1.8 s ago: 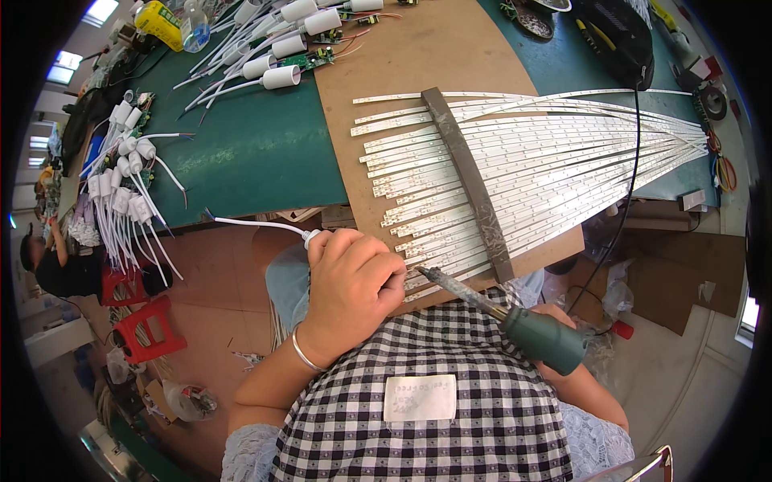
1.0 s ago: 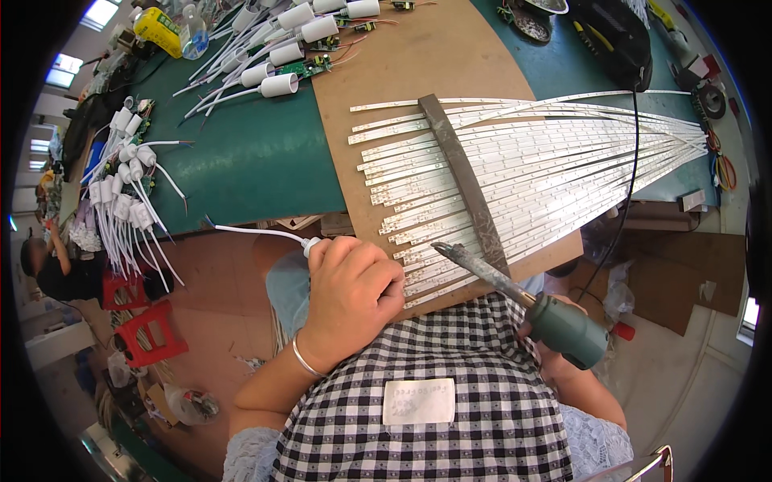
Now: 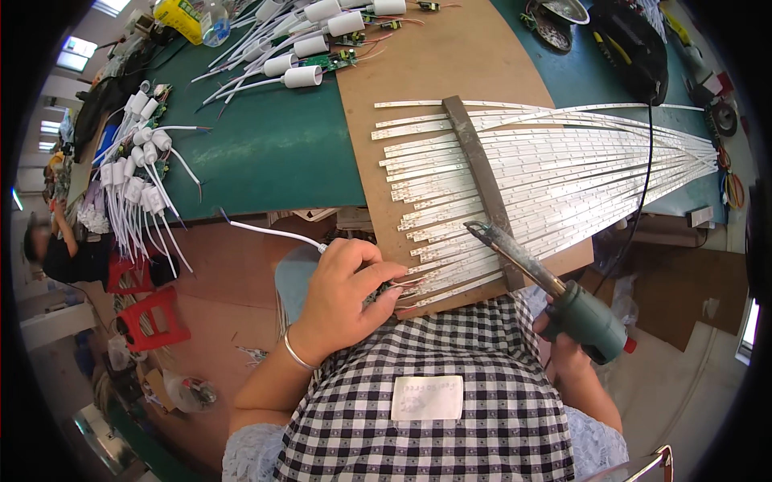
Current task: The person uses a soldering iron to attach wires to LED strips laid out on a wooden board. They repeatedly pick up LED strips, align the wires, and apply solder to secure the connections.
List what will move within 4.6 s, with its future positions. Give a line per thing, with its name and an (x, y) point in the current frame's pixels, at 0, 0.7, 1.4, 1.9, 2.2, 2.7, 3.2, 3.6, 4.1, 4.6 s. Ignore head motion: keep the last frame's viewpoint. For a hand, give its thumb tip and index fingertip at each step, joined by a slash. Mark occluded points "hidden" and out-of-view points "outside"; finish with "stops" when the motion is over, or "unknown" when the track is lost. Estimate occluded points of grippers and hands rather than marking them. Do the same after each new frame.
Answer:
green soldering gun: (574, 307) (595, 295) (593, 290) (589, 291) (582, 290) (555, 317) (543, 321) (529, 325) (524, 323) (523, 324)
white LED driver socket with cable: (329, 252) (356, 292) (356, 292) (356, 292) hidden hidden hidden hidden hidden hidden
white LED driver socket with cable: (303, 77) (274, 67) (295, 81) (335, 157) (335, 202) (323, 243) stops
left hand: (395, 295)/(397, 272) (363, 64)/(357, 57) (367, 50)/(363, 51) (374, 168)/(374, 162) (402, 260)/(402, 256) (401, 266)/(396, 266) stops
right hand: (559, 341)/(549, 290) (577, 329)/(563, 282) (572, 324)/(563, 282) (576, 322)/(568, 281) (565, 327)/(559, 283) (546, 351)/(533, 309) (525, 352)/(523, 321) stops

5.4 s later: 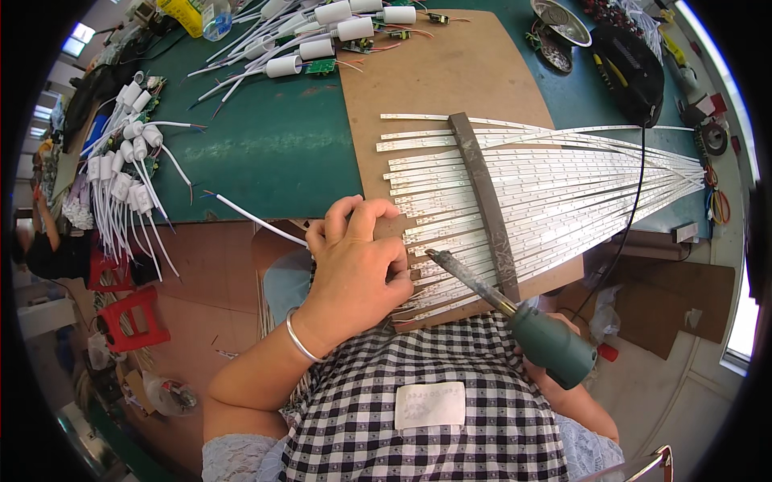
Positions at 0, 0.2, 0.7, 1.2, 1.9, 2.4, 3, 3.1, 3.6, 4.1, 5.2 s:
green soldering gun: (531, 327) (519, 331) (523, 329) (516, 328) (518, 328) (533, 327) (534, 323) (534, 324) (541, 321) (557, 305) (528, 331)
right hand: (513, 363)/(527, 320) (507, 366)/(519, 325) (509, 362)/(521, 325) (508, 359)/(518, 325) (509, 359)/(523, 325) (524, 355)/(525, 317) (519, 354)/(521, 322) (518, 354)/(518, 324) (522, 352)/(522, 324) (545, 340)/(530, 300) (517, 359)/(519, 326)

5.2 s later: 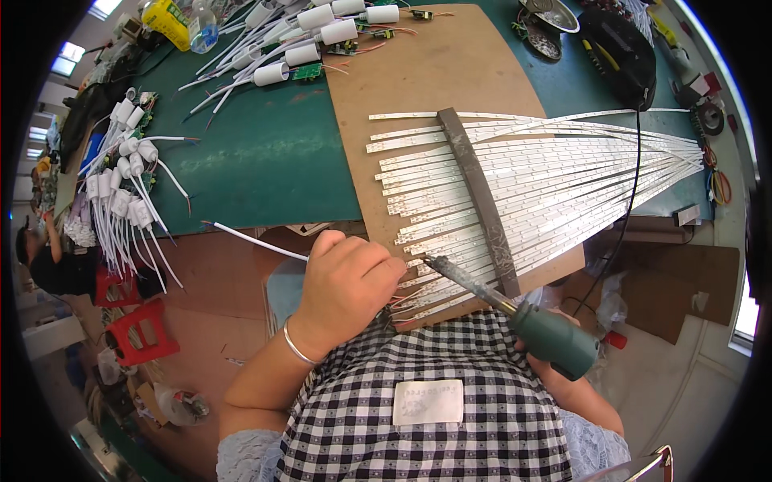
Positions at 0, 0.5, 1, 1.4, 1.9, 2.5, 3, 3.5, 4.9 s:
green soldering gun: (531, 324) (518, 323) (557, 305) (510, 217) (498, 234) (495, 233) (460, 271) (499, 250) (487, 245)
white LED driver socket with cable: (320, 261) (318, 261) (317, 260) (319, 260) (320, 259) (319, 269) hidden hidden (353, 308)
left hand: (391, 276)/(396, 271) (390, 277)/(396, 271) (392, 276)/(392, 276) (392, 276)/(393, 272) (391, 273)/(392, 267) (379, 276)/(378, 269) (391, 272)/(395, 262) (392, 276)/(388, 271) (379, 278)/(379, 261)
right hand: (521, 352)/(522, 320) (512, 357)/(519, 319) (542, 345)/(537, 298) (505, 286)/(480, 210) (489, 293)/(483, 208) (489, 294)/(475, 209) (465, 327)/(443, 220) (485, 313)/(478, 205) (479, 307)/(475, 208)

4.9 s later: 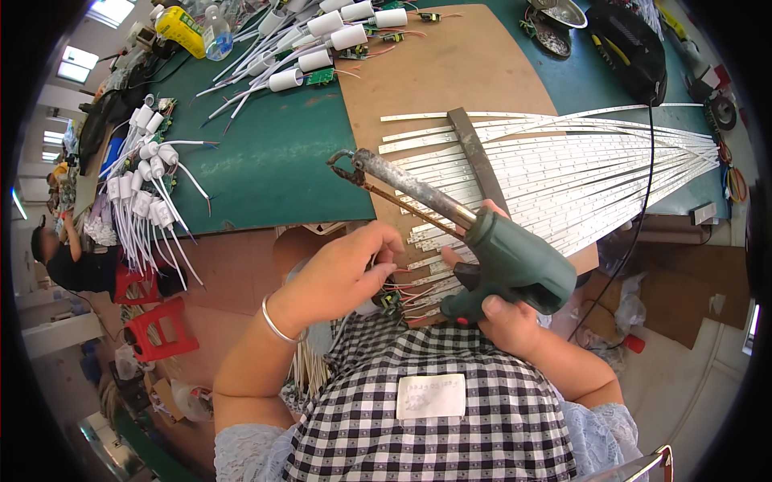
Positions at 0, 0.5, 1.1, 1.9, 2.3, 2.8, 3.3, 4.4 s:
green soldering gun: (497, 242) (495, 240) (510, 241) (524, 322) (526, 322) (522, 320) (517, 318) (524, 318)
right hand: (486, 304)/(486, 206) (482, 302)/(486, 204) (501, 297)/(498, 210) (520, 354)/(523, 314) stops

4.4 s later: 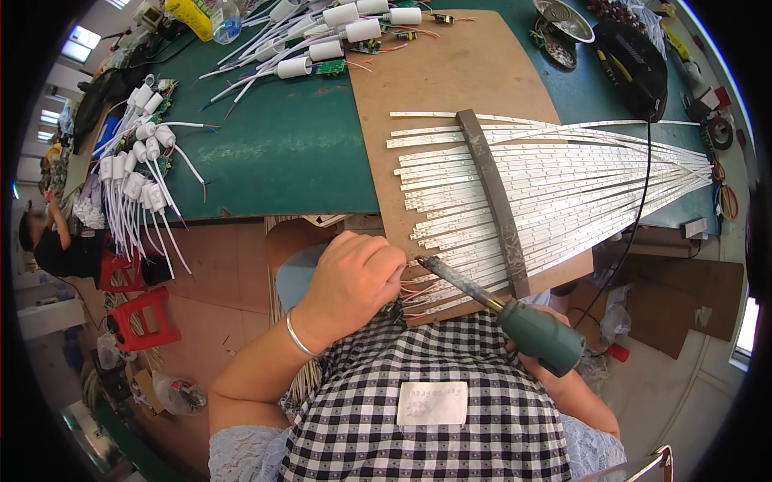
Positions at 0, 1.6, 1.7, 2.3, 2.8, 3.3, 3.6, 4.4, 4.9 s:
green soldering gun: (519, 321) (567, 245) (559, 236) (500, 246) (498, 242) stops
left hand: (394, 266)/(395, 267) (398, 272)/(399, 266) (398, 271)/(399, 265) (395, 273)/(399, 267) (395, 272)/(399, 266) (395, 271)/(400, 265) (394, 271)/(399, 265) (378, 262)/(375, 252) (389, 270)/(387, 265)
right hand: (514, 354)/(515, 313) (543, 310)/(529, 242) (537, 303)/(522, 230) (483, 307)/(497, 200) (481, 307)/(492, 201) unknown

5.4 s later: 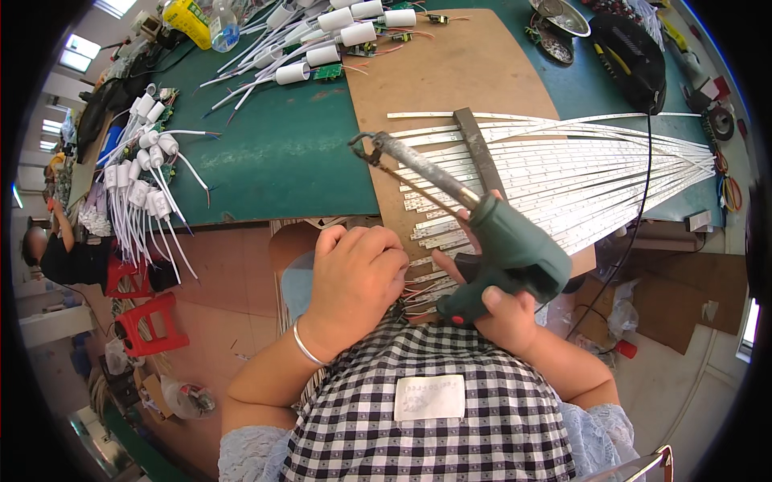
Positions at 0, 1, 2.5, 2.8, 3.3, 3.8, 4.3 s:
green soldering gun: (498, 227) (520, 325) (574, 295) (578, 293) (583, 292) (586, 293) (565, 309)
right hand: (489, 289)/(489, 202) (515, 352)/(515, 332) (559, 332)/(543, 290) (562, 330)/(544, 290) (569, 329)/(551, 287) (567, 331)/(552, 287) (548, 341)/(537, 306)

